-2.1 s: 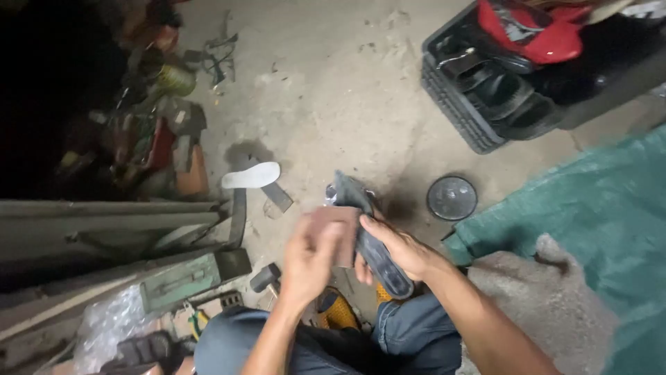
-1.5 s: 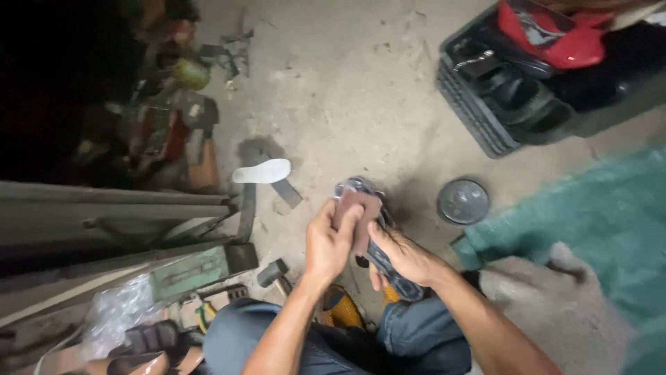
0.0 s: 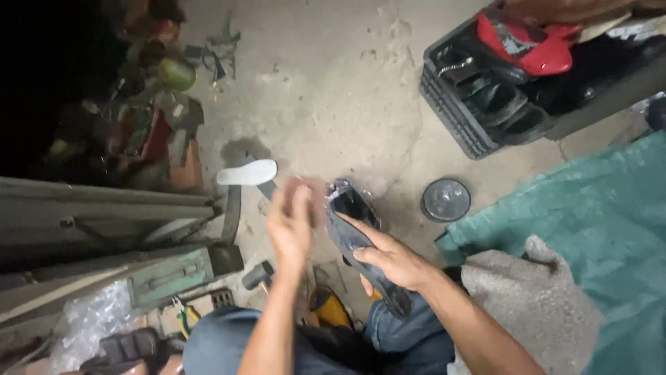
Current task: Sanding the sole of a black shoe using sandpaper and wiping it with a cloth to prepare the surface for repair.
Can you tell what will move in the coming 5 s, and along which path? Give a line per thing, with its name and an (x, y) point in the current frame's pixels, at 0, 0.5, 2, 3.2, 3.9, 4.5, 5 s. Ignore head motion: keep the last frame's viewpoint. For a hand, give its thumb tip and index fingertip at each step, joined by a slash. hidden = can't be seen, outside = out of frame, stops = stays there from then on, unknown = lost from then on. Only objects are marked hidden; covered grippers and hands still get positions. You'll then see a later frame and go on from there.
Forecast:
reddish-brown sandpaper piece: (307, 200) (343, 218) (327, 231) (310, 232) (392, 238) (522, 351) (490, 268)
loose black sole with red underside: (362, 255) (376, 250) (365, 254) (344, 230) (440, 222) (518, 312) (510, 325)
left hand: (309, 183)/(293, 177) (349, 204)/(333, 191) (319, 213)/(310, 201) (300, 214)/(311, 212) (384, 220)/(394, 216) (524, 359)/(511, 346) (490, 264)/(467, 275)
right hand: (357, 256)/(337, 219) (364, 243)/(351, 208) (355, 230)/(341, 223) (348, 242)/(350, 215) (469, 230)/(461, 220) (545, 374)/(532, 364) outside/(536, 358)

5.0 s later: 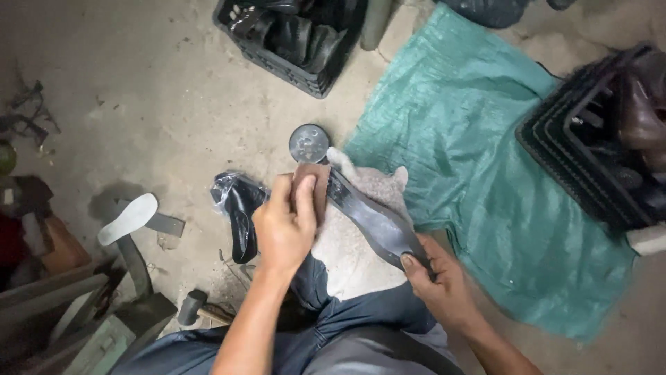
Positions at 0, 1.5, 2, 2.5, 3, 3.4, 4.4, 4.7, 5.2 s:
reddish-brown sandpaper piece: (312, 187) (294, 211) (331, 202) (306, 234) (297, 245) (260, 261) (337, 211) (359, 218) (339, 234)
loose black sole with red underside: (377, 223) (374, 214) (376, 212) (362, 158) (293, 182) (259, 210) (407, 209) (386, 221) (365, 222)
left hand: (308, 184)/(300, 204) (287, 200)/(291, 207) (332, 193)/(329, 184) (307, 233)/(305, 230) (291, 236)/(291, 244) (250, 248)/(253, 247) (332, 199)/(332, 208) (358, 206)/(359, 209) (337, 222)/(339, 230)
right hand: (405, 258)/(408, 236) (377, 221)/(371, 200) (380, 215)/(372, 198) (344, 162)/(337, 167) (296, 193)/(291, 208) (262, 206)/(255, 217) (438, 226)/(388, 230) (439, 222)/(365, 210) (416, 211)/(347, 199)

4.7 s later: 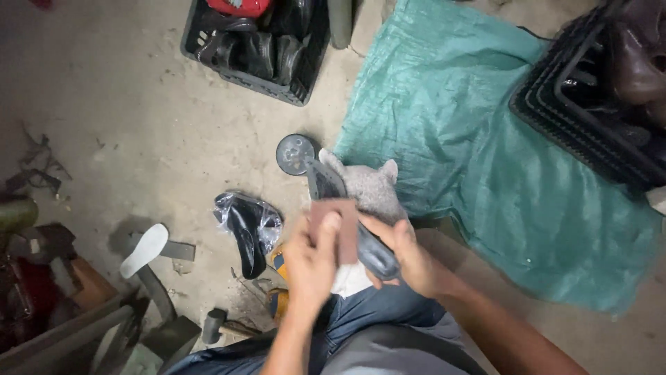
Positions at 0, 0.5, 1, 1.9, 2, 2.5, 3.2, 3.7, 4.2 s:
reddish-brown sandpaper piece: (335, 229) (318, 247) (328, 262) (299, 262) (310, 270) (275, 253) (281, 259) (389, 259) (321, 211)
loose black sole with red underside: (359, 229) (339, 233) (314, 224) (283, 220) (289, 211) (286, 231) (255, 208) (370, 200) (370, 231)
left hand: (331, 218)/(336, 219) (314, 236)/(318, 243) (327, 253)/(330, 263) (296, 254)/(298, 246) (310, 265)/(307, 279) (271, 245)/(276, 251) (277, 246)/(281, 257) (386, 260)/(375, 263) (317, 206)/(323, 208)
right hand: (406, 225)/(342, 219) (384, 216)/(323, 210) (382, 216)/(317, 203) (348, 211)/(290, 191) (343, 213)/(300, 184) (318, 206)/(274, 206) (308, 187)/(260, 192) (453, 220)/(395, 220) (407, 261)/(398, 245)

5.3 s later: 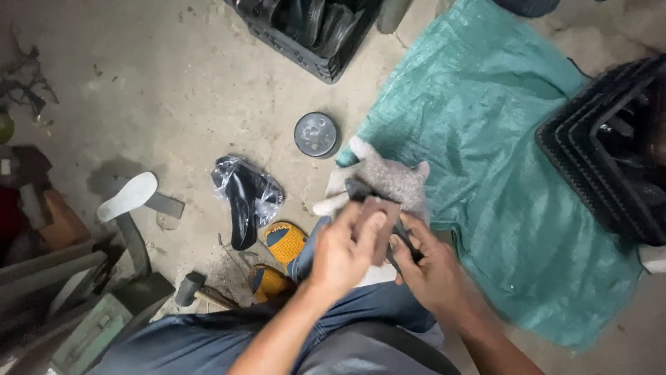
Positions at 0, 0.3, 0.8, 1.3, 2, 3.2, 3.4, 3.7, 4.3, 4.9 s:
reddish-brown sandpaper piece: (377, 226) (358, 206) (355, 201) (357, 230) (188, 208) (39, 303) (31, 302) (43, 353) (95, 331) (79, 345)
loose black sole with red underside: (398, 227) (389, 226) (388, 223) (391, 218) (473, 151) (389, 99) stops
black pointed flat shoe: (241, 208) (241, 208) (241, 208) (241, 208) (241, 208) (246, 206) (174, 209) (89, 231) (102, 261) (73, 282)
left hand: (378, 218)/(373, 224) (358, 195)/(360, 195) (358, 190)/(352, 203) (362, 220)/(353, 233) (176, 186)/(173, 196) (35, 298)/(33, 299) (29, 298)/(24, 301) (8, 345)/(33, 313) (53, 301)/(108, 316) (41, 318)/(105, 321)
right hand: (395, 243)/(393, 215) (392, 242)/(395, 215) (390, 225)/(387, 218) (394, 223)/(392, 217) (481, 138)/(476, 139) (254, 235)/(251, 230) (165, 229)/(180, 215) (77, 228)/(79, 225) (76, 324)/(49, 309) (53, 292)/(39, 264)

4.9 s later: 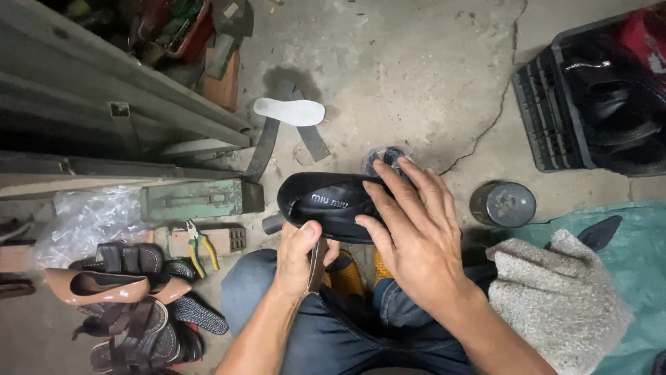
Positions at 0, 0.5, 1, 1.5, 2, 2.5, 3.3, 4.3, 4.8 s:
reddish-brown sandpaper piece: (316, 265) (317, 279) (319, 278) (318, 266) (319, 257) (385, 259) (437, 249) (405, 214) (431, 240)
black pointed flat shoe: (349, 207) (345, 216) (348, 218) (348, 209) (381, 177) (453, 213) (472, 242) (472, 271) (482, 283)
left hand: (320, 222)/(331, 254) (327, 235)/(328, 268) (332, 232)/(331, 266) (323, 219)/(335, 251) (300, 198)/(341, 200) (386, 247)/(377, 220) (442, 227)/(427, 233) (408, 183)/(390, 193) (412, 195)/(400, 197)
right hand: (359, 216)/(368, 184) (365, 199)/(370, 202) (369, 206)/(372, 205) (374, 218)/(375, 200) (388, 225)/(399, 218) (453, 196)/(442, 195) (453, 219)/(441, 220) (479, 258)/(459, 252) (478, 268)/(451, 236)

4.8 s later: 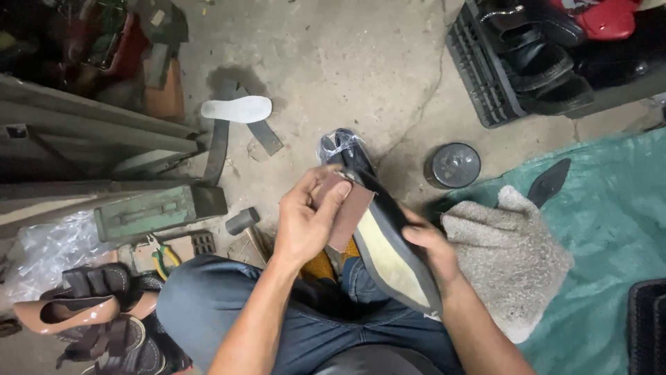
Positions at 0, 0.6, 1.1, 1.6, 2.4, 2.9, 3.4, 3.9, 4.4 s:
reddish-brown sandpaper piece: (344, 210) (323, 195) (346, 217) (364, 234) (349, 219) (371, 262) (325, 263) (270, 243) hidden
black pointed flat shoe: (389, 242) (387, 261) (399, 250) (401, 215) (396, 217) (401, 200) (388, 215) (503, 169) (577, 220)
left hand: (316, 170)/(310, 174) (319, 168)/(317, 161) (348, 186)/(338, 172) (361, 205)/(350, 183) (345, 192)/(339, 176) (366, 258)/(369, 227) (307, 215)/(319, 228) (299, 183)/(312, 235) (247, 147)/(248, 155)
right hand: (400, 230)/(378, 204) (399, 233)/(386, 218) (396, 206)/(384, 206) (397, 155)/(392, 169) (396, 165)/(385, 176) (427, 163)/(410, 155) (361, 239)/(361, 208) (426, 205)/(444, 187) (572, 212)/(571, 216)

